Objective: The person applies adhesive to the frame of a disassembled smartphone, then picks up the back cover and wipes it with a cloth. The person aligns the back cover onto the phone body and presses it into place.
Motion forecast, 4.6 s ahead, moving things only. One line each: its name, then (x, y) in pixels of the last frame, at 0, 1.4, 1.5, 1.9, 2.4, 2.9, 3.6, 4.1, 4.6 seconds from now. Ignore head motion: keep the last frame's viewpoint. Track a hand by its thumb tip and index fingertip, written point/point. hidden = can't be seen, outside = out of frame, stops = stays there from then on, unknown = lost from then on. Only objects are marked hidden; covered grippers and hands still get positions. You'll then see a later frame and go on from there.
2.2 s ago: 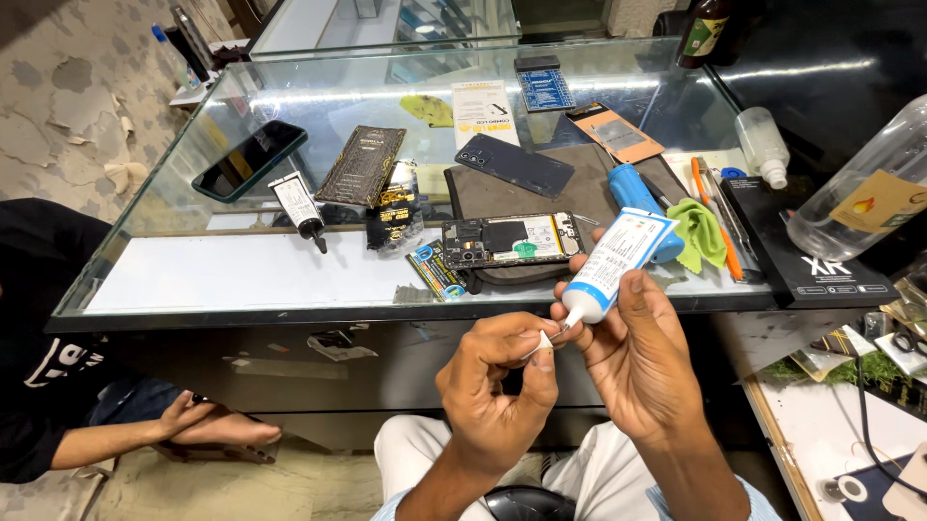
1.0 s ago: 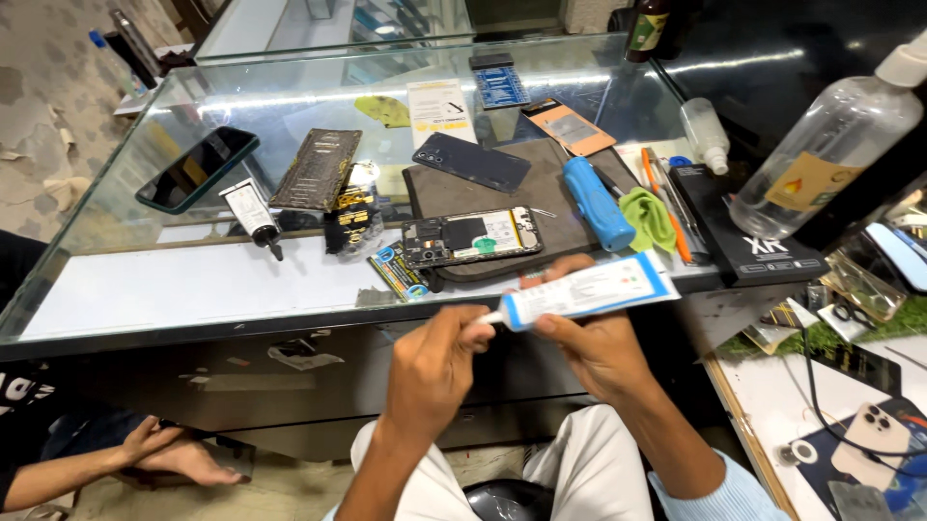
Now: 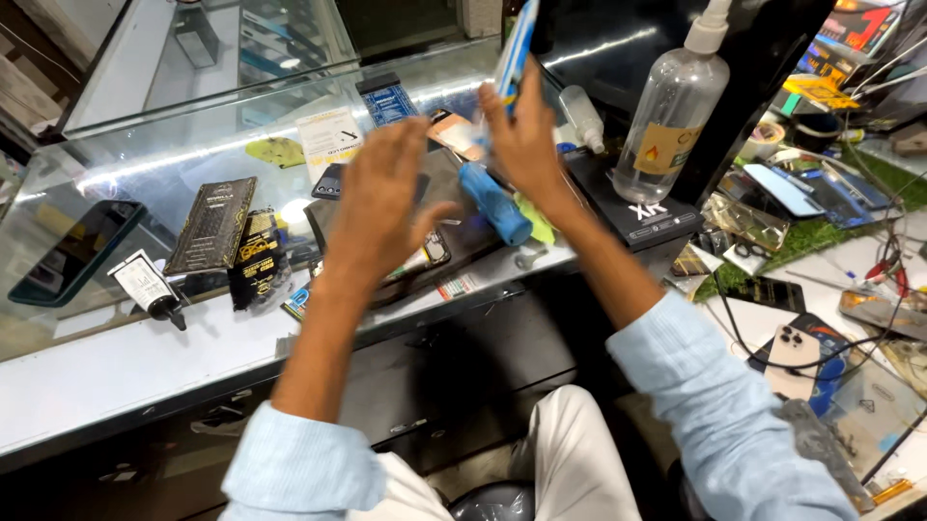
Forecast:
white and blue glue tube: (514, 55) (547, 142) stops
dark phone back cover: (330, 182) (307, 199) (269, 146) (344, 292) (389, 257) (341, 166) (335, 225) (354, 276) (358, 293)
green cloth: (536, 221) (536, 221) (536, 221) (536, 221) (536, 221) (536, 221) (526, 190) (432, 216) (460, 231)
left hand: (440, 212)/(416, 132) (258, 196)/(249, 186) (256, 194)/(244, 183) (256, 192)/(246, 182) (247, 181)/(238, 172) (340, 174)/(327, 156) (342, 204)/(339, 188) (367, 252)/(352, 199) (380, 279)/(362, 224)
right hand: (487, 95)/(508, 64) (378, 203)/(380, 170) (367, 129)/(363, 135) (462, 270)/(387, 329) (470, 243)/(400, 287) (451, 156)/(424, 158) (528, 168)/(531, 176) (403, 215)/(410, 195) (430, 231)/(437, 217)

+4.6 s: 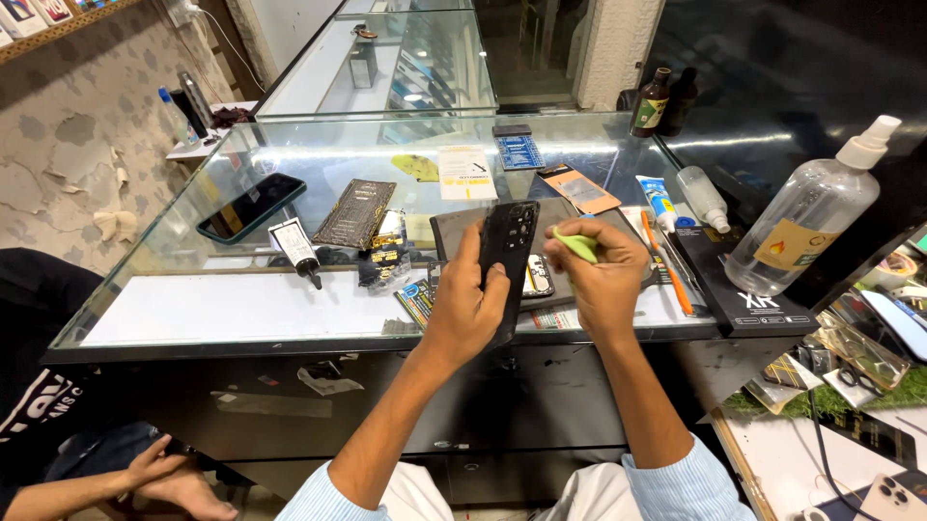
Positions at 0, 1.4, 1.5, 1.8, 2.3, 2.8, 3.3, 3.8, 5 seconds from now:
dark phone back cover: (505, 265) (504, 282) (512, 283) (491, 277) (526, 295) (426, 325) (524, 414) (517, 448) (486, 264)
green cloth: (578, 246) (541, 300) (546, 302) (538, 320) (535, 313) (667, 231) (675, 239) stops
left hand: (501, 269)/(497, 219) (497, 310)/(497, 258) (502, 317)/(504, 261) (485, 297)/(485, 251) (510, 323)/(518, 283) (423, 328)/(403, 296) (517, 408)/(503, 391) (499, 446)/(479, 404) (441, 319)/(413, 227)
right hand: (550, 240)/(559, 230) (523, 280)/(532, 263) (525, 280)/(533, 264) (522, 298)/(529, 283) (538, 297)/(549, 281) (666, 205)/(677, 196) (593, 464)/(553, 437) (562, 497)/(543, 428) (518, 288)/(502, 246)

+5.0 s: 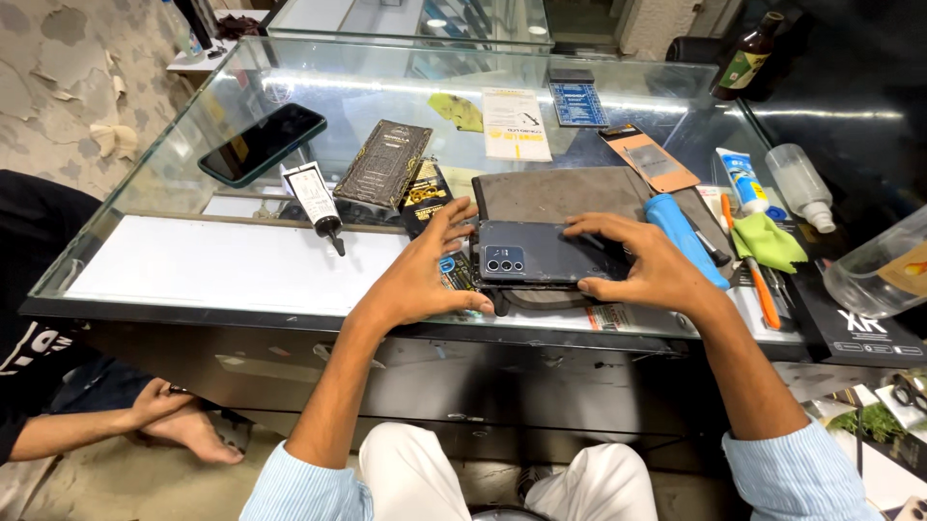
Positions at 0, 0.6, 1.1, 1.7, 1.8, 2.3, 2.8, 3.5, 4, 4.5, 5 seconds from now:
left hand: (491, 314)/(465, 198) (490, 304)/(470, 207) (491, 303)/(469, 206) (497, 295)/(465, 199) (499, 290)/(465, 195) (499, 290)/(476, 203) (498, 289)/(481, 208) (500, 287)/(483, 217) (509, 284)/(484, 218) (509, 290)/(493, 231) (508, 289)/(473, 227)
right hand: (586, 288)/(572, 234) (583, 290)/(568, 234) (583, 290)/(568, 235) (583, 288)/(566, 232) (583, 289)/(565, 232) (580, 291)/(564, 232) (579, 293)/(564, 225) (573, 291)/(563, 228) (568, 289)/(562, 233) (565, 290)/(557, 239) (566, 291)/(567, 205)

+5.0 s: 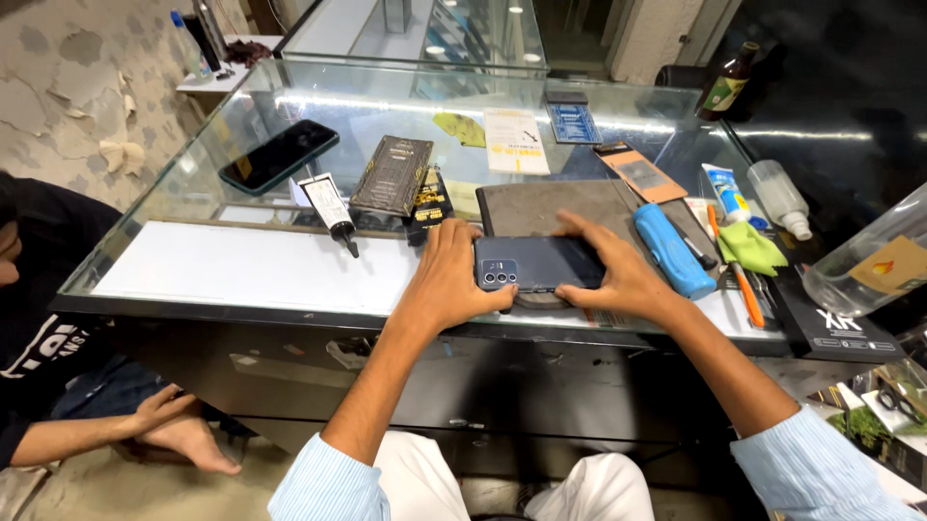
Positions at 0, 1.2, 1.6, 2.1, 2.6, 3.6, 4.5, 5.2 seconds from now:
smartphone body: (539, 274) (544, 258) (552, 263) (546, 264) (547, 261) (590, 236) (613, 215) (596, 222)
left hand: (508, 290)/(476, 233) (509, 265)/(516, 258) (502, 270)/(520, 248) (499, 275)/(517, 250) (505, 276)/(517, 249) (609, 224)/(602, 168) (595, 277)/(586, 237) (584, 245)/(557, 225)
right hand: (562, 293)/(562, 213) (569, 260)/(580, 242) (577, 260)/(586, 249) (570, 263)/(582, 245) (567, 267)/(583, 244) (578, 262)/(578, 254) (587, 231)/(580, 233) (596, 242)/(603, 219)

